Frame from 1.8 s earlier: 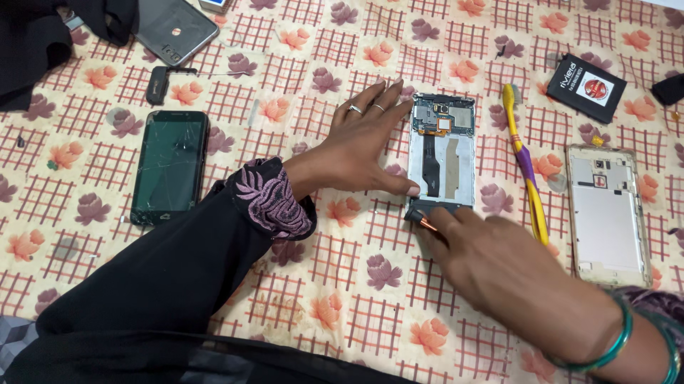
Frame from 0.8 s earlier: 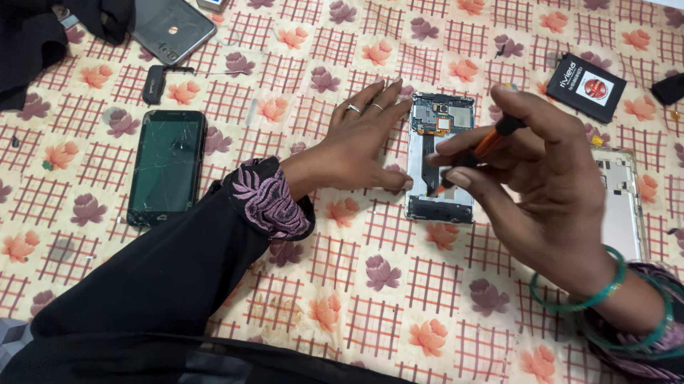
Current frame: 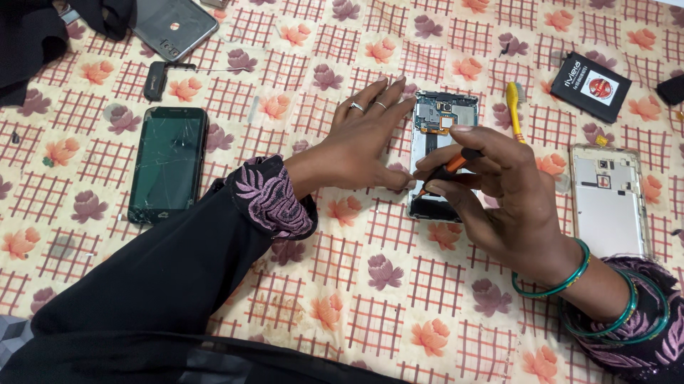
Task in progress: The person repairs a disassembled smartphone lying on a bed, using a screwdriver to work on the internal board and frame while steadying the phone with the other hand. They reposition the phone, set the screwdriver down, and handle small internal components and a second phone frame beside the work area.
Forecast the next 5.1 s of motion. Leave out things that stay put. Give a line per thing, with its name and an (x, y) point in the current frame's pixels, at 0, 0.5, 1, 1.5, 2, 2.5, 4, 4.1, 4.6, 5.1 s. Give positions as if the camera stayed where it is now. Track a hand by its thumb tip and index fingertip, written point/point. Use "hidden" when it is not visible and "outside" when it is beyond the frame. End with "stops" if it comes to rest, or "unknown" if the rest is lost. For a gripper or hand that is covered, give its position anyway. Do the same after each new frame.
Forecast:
orange and black screwdriver: (446, 171) (446, 172) (441, 173) (422, 178) (457, 153) (626, 120) (499, 97) (499, 99) (492, 107) (588, 100)
left hand: (405, 188)/(407, 98) (403, 189)/(408, 98) (400, 187)/(407, 98) (405, 184)/(407, 98) (408, 191)/(409, 97) (400, 215)/(407, 97) (389, 226)/(401, 100) (387, 229)/(400, 101) (388, 249)/(405, 108) (386, 248)/(398, 113)
right hand: (439, 187)/(455, 132) (439, 190)/(456, 135) (424, 188)/(441, 135) (437, 187)/(415, 143) (443, 161)/(471, 90) (576, 135)/(608, 46) (504, 144)/(466, 116) (506, 145)/(466, 116) (500, 152)/(465, 123) (632, 155)/(562, 126)

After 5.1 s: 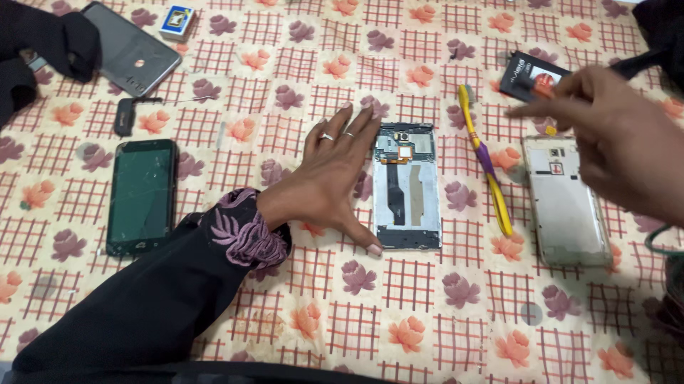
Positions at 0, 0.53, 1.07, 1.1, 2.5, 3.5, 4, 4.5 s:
orange and black screwdriver: (545, 92) (568, 171) (559, 181) (559, 181) (472, 263) (481, 261) stops
left hand: (371, 253)/(369, 122) (371, 253)/(368, 120) (373, 255)/(370, 122) (373, 256)/(369, 123) (379, 258)/(369, 127) stops
right hand: (592, 139)/(525, 118) (554, 213)/(552, 195) (551, 216)/(546, 194) (550, 216)/(545, 192) (491, 286)/(487, 278) (451, 128)/(452, 124) (456, 132)/(452, 122) (442, 135)/(453, 126)

